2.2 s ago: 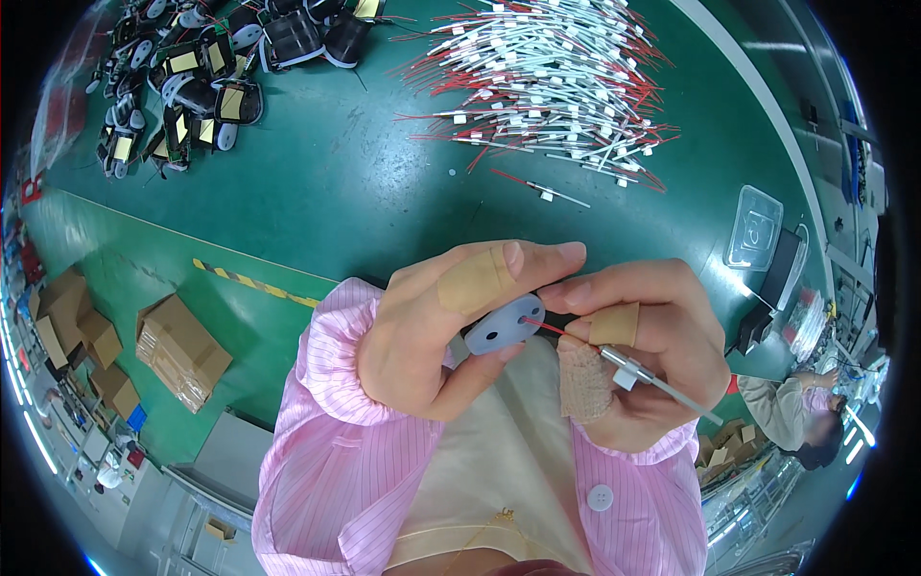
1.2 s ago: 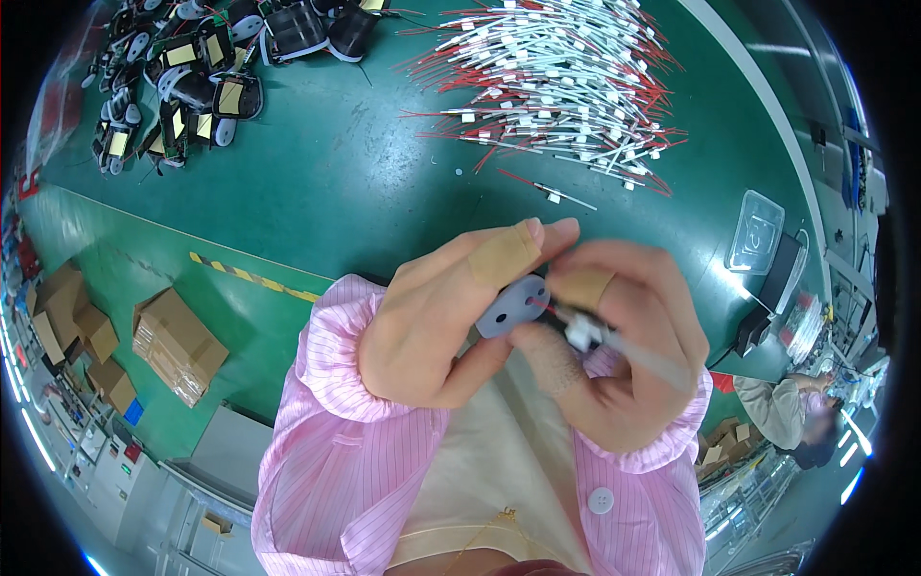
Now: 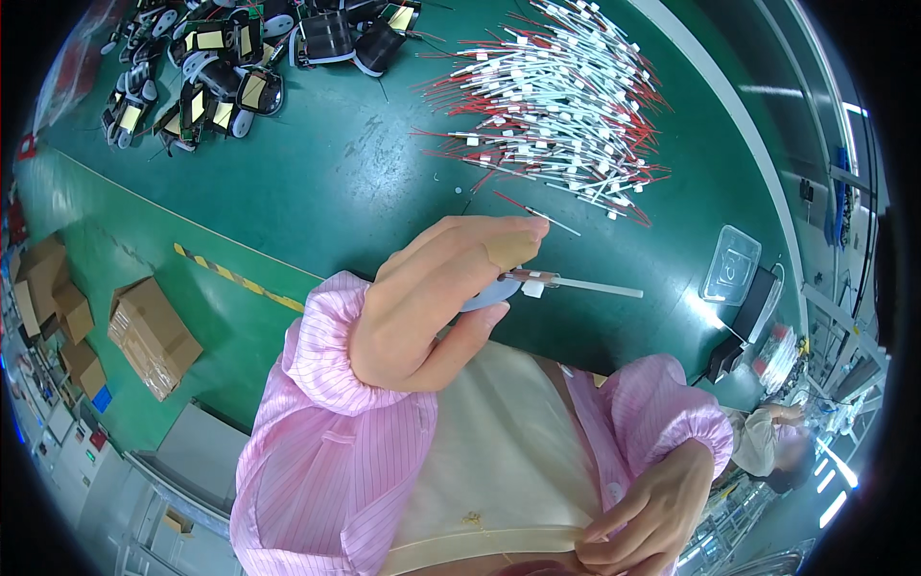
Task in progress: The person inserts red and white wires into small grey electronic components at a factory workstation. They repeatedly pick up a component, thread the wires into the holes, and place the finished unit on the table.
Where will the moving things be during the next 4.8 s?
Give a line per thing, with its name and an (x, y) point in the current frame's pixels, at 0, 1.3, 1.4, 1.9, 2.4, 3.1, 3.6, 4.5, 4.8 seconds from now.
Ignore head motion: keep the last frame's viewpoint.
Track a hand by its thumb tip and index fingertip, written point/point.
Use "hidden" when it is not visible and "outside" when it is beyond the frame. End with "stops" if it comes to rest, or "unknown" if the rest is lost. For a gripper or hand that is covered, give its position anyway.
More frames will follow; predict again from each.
black component with grey cap: (489, 294) (500, 297) (506, 301) (508, 300) (508, 300) hidden hidden (517, 300) (497, 298)
white and red wire: (558, 282) (561, 291) (565, 297) (564, 298) (562, 299) (563, 299) (555, 293) (575, 312) (542, 297)
left hand: (481, 294)/(523, 238) (487, 298)/(525, 257) (489, 300)/(528, 258) (487, 302)/(530, 260) (486, 300)/(530, 262) (485, 300)/(527, 253) (477, 293)/(521, 253) (504, 302)/(537, 242) (482, 294)/(505, 252)
right hand: outside (629, 572)/(588, 553) (624, 566)/(589, 556) (625, 569)/(606, 544) (637, 561)/(614, 567) outside outside (558, 325)/(570, 303) (533, 304)/(548, 288)

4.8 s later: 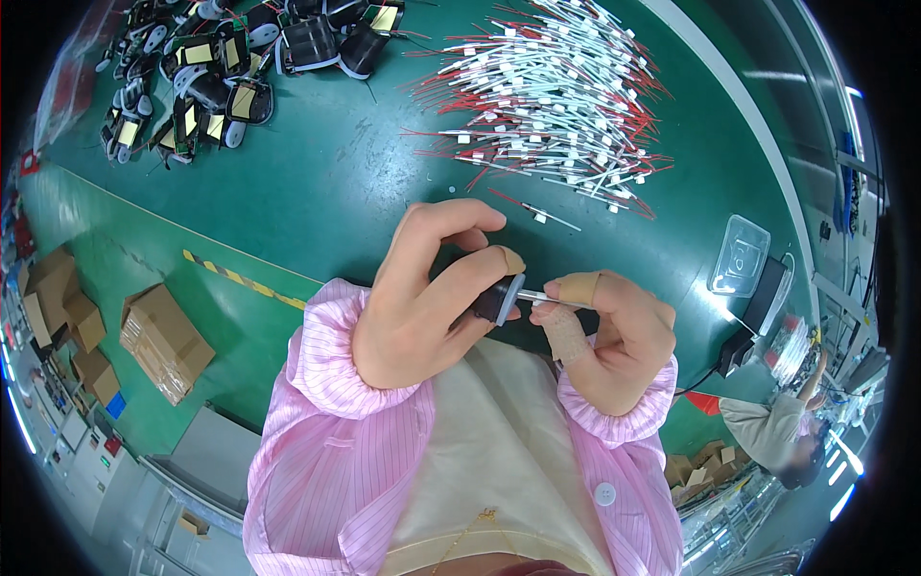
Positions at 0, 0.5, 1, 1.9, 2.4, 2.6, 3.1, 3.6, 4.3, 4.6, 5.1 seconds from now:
black component with grey cap: (498, 300) (476, 287) (476, 276) hidden hidden hidden hidden hidden hidden hidden hidden
white and red wire: (544, 298) (513, 290) (511, 276) hidden hidden hidden hidden hidden hidden hidden hidden
white and red wire: (540, 213) (540, 213) (540, 213) (540, 213) (540, 213) (540, 213) (535, 208) (532, 209) (534, 216) (536, 213) (515, 201)
left hand: (483, 294)/(504, 252) (480, 313)/(490, 258) (487, 300)/(490, 245) (412, 518)/(434, 540) (421, 505)/(443, 523) (424, 502)/(445, 519) (428, 506)/(453, 520) (423, 527)/(450, 540) outside outside outside
right hand: (535, 305)/(551, 289) (516, 305)/(535, 296) (510, 288)/(529, 289) (729, 90)/(706, 70) (676, 211)/(661, 159) (626, 243)/(624, 212) (548, 237)/(549, 213) (549, 233)/(544, 219) (537, 226)/(538, 211) (538, 226)/(539, 205) (521, 226)/(528, 209)

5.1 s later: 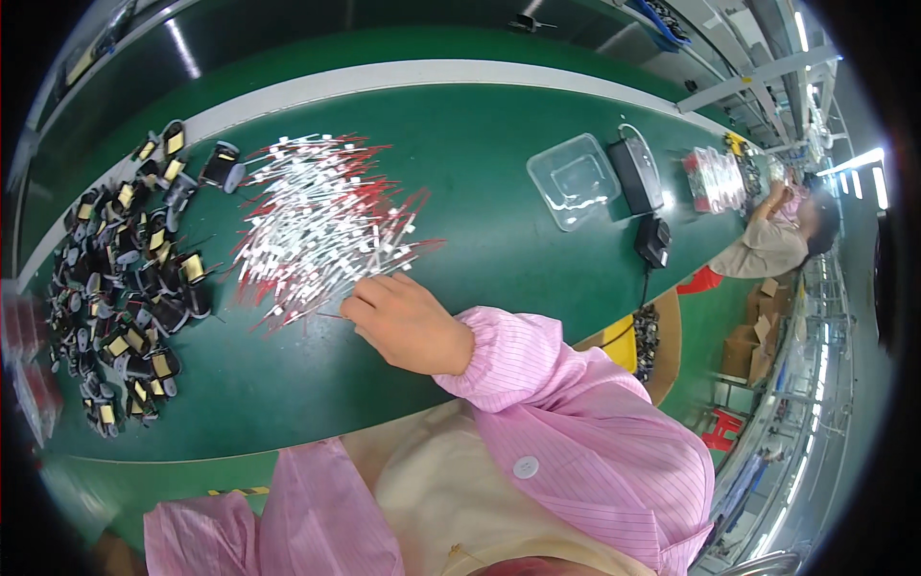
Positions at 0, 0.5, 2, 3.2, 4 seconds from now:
white and red wire: (343, 318) (352, 320) (342, 380) (381, 399) (384, 378)
black component with grey cap: hidden hidden (253, 445) (324, 389) (320, 396)
right hand: (362, 329)/(353, 316) (367, 324)/(355, 314) (367, 391)/(342, 367) (378, 420)/(369, 405) (375, 418)/(368, 403)

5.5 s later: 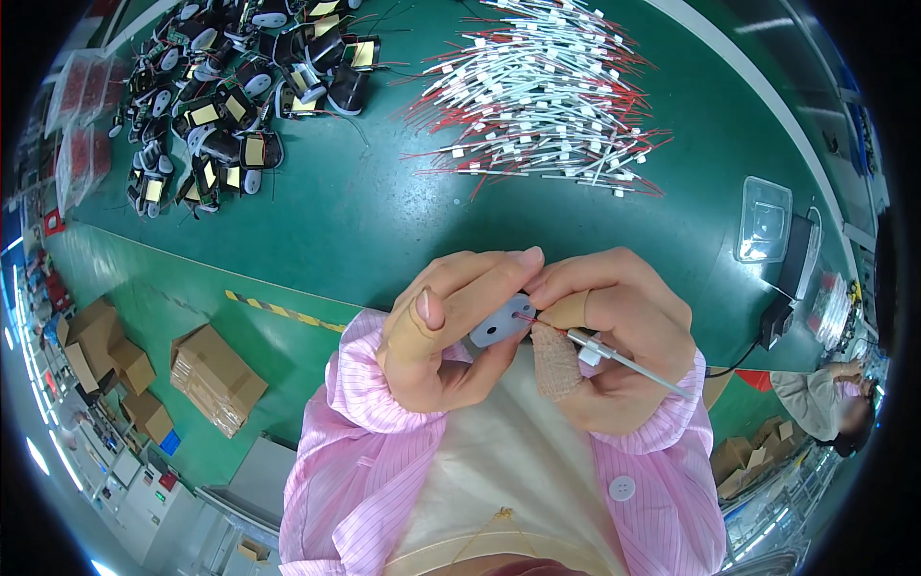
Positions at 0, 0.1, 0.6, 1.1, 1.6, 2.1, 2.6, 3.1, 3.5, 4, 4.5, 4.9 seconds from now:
white and red wire: (596, 347) (593, 348) (582, 368) (571, 368) (527, 335) (520, 303) (507, 321) (520, 305) hidden hidden hidden hidden
black component with grey cap: (502, 320) (503, 321) (498, 332) (491, 336) (489, 338) (475, 317) (467, 320) (489, 306) (643, 110) hidden hidden hidden
black component with grey cap: (260, 151) (260, 151) (260, 151) (260, 151) (260, 151) (260, 151) (260, 151) (260, 151) (263, 164) (265, 178) (358, 243) (337, 231)
white and red wire: hidden hidden hidden hidden hidden hidden hidden hidden hidden (483, 171) (464, 186) (460, 188)
left hand: (492, 311)/(429, 278) (489, 314)/(429, 274) (492, 316)/(427, 284) (503, 322)/(434, 266) (505, 315)/(501, 285) (493, 356)/(494, 282) (474, 344)/(485, 291) (492, 329)/(495, 277) (290, 172)/(276, 126) (271, 194)/(259, 172) (349, 250)/(319, 197) (354, 245)/(328, 193)
right hand: (545, 330)/(550, 319) (545, 329)/(550, 317) (535, 336)/(557, 334) (529, 336)/(540, 329) (520, 343)/(524, 327) (521, 314)/(530, 296) (512, 341)/(534, 326) (516, 319)/(532, 314) (680, 137)/(661, 167) (560, 186)/(554, 172) (499, 203)/(501, 196) (486, 193)/(481, 186)

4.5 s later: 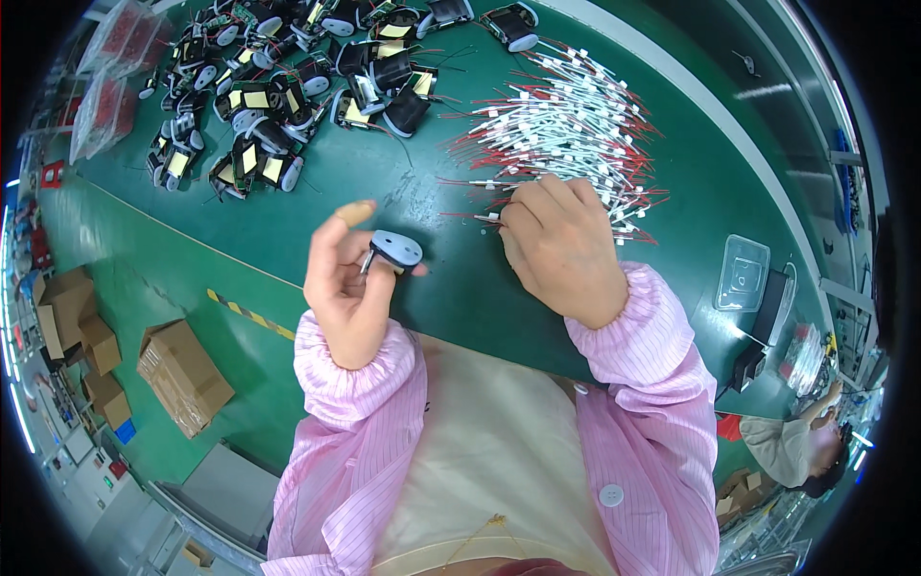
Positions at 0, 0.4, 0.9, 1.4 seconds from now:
black component with grey cap: (391, 253) (379, 238) (321, 256) (320, 262)
white and red wire: (492, 217) (486, 220) (472, 226) (474, 224)
left hand: (379, 259)/(364, 204) (393, 254)/(376, 201) (343, 247)/(329, 216) (342, 250)/(324, 226)
right hand: (519, 237)/(522, 231) (506, 227)/(505, 220) (497, 228)/(492, 212) (494, 232)/(490, 222)

